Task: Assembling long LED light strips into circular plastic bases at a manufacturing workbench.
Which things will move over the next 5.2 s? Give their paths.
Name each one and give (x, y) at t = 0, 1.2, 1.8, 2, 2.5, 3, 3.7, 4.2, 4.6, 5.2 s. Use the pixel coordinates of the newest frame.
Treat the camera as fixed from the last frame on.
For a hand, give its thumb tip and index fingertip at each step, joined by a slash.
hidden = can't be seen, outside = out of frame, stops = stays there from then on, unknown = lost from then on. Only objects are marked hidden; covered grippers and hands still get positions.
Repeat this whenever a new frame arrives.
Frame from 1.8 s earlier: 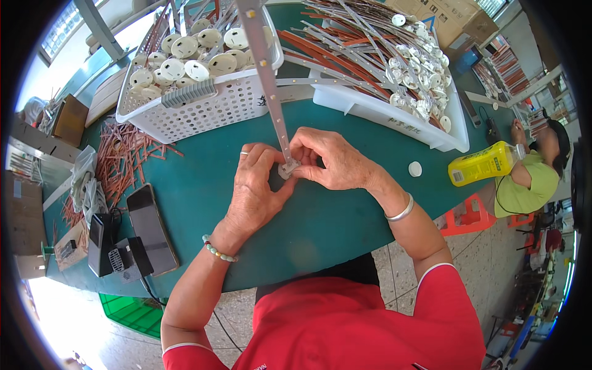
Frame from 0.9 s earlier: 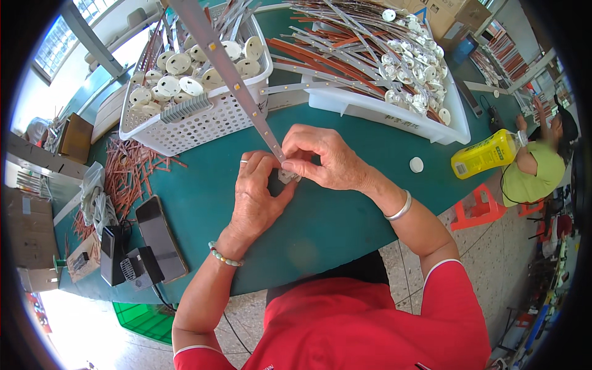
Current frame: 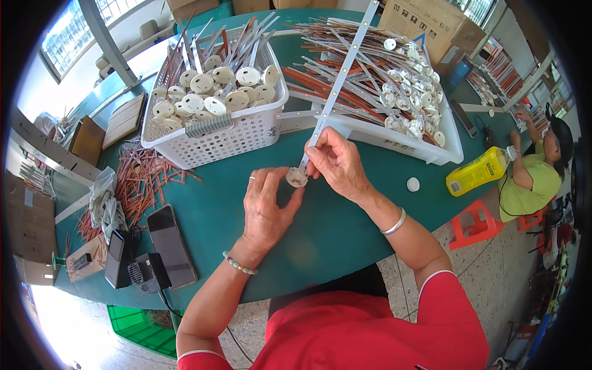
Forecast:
LED strip with round white base: (336, 91) (325, 94) (239, 5) (184, 31) (201, 48) hidden hidden hidden hidden hidden
LED strip with round white base: hidden hidden hidden hidden hidden (356, 58) (372, 51) (345, 87) (331, 107) (355, 115)
left hand: (296, 191)/(287, 171) (291, 188)/(293, 181) (285, 178)/(286, 166) (286, 183)/(287, 172) (275, 185)/(280, 175) (276, 185)/(282, 175) (278, 182)/(284, 175) (293, 189)/(293, 169) (309, 202)/(309, 178) (312, 202)/(309, 182)
right hand: (307, 151)/(314, 153) (312, 160)/(317, 163) (232, 36)/(235, 41) (184, 56)/(189, 58) (209, 58)/(211, 60) (391, 78)/(393, 79) (402, 83)/(405, 80) (335, 142)/(340, 142) (312, 168)/(314, 169) (317, 173)/(319, 173)

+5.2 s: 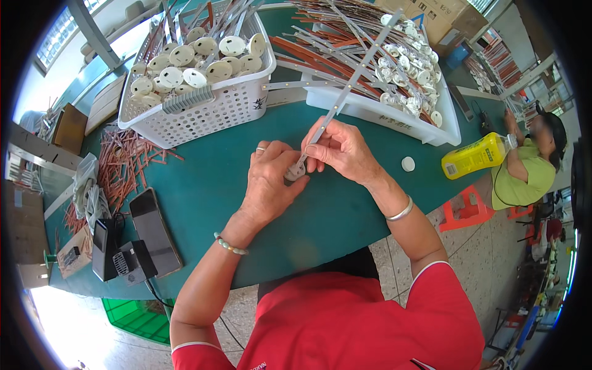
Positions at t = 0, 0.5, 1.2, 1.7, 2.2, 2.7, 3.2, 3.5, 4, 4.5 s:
LED strip with round white base: (349, 87) (358, 96) (348, 92) (332, 80) (319, 79) (320, 82) (322, 81) (314, 83) (309, 84) (310, 87)
left hand: (301, 179)/(298, 158) (296, 182)/(297, 146) (284, 180)/(292, 137) (286, 180)/(290, 129) (281, 180)/(289, 127) (279, 178)/(287, 127) stops
right hand: (307, 148)/(309, 148) (299, 150)/(301, 148) (293, 150)/(296, 146) (288, 151)/(291, 150) stops

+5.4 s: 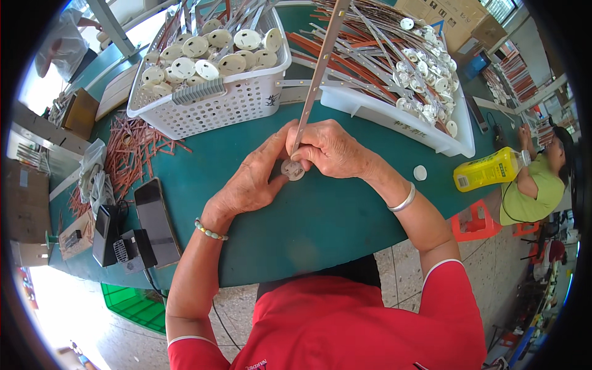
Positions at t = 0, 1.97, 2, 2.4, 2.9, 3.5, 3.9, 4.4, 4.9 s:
LED strip with round white base: (315, 83) (307, 85) (307, 84) (300, 81) (316, 83) (310, 87) (289, 79) (307, 81) (296, 85)
left hand: (287, 178)/(297, 122) (290, 147)/(287, 143) (289, 147)/(287, 143) (289, 143)/(287, 139) (288, 147)/(287, 142) (287, 153)/(292, 144) (283, 168)/(275, 145) (289, 179)/(284, 161) (289, 179)/(284, 162)
right hand: (292, 152)/(298, 155) (293, 156)/(277, 145) (294, 157)/(279, 146) (295, 159)/(293, 149) (295, 160)/(285, 148) (292, 161)/(281, 151) (289, 163)/(293, 156) (290, 161)/(295, 158) (287, 162)/(292, 160)

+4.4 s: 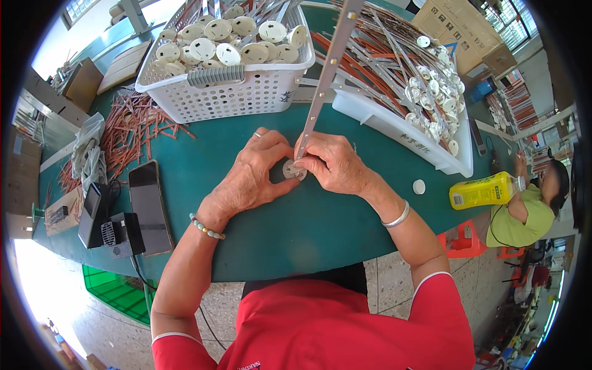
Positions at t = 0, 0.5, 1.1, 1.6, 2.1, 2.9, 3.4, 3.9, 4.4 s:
LED strip with round white base: (325, 82) (312, 85) (317, 77) (356, 73) (372, 72) (367, 66) (362, 51) (345, 29) outside
left hand: (293, 179)/(290, 159) (293, 178)/(290, 160) (293, 178)/(290, 158) (294, 179)/(294, 151) (305, 172)/(302, 150) (301, 166)/(297, 141) (299, 159)/(295, 134) (302, 153)/(289, 121) (275, 131)/(273, 117)
right hand: (297, 160)/(303, 158) (293, 161)/(299, 160) (296, 159)/(301, 160) (304, 150)/(309, 150) (313, 136)/(315, 143) (303, 143)/(306, 137) (308, 130)/(306, 128) (304, 113)/(306, 111) outside/(253, 3)

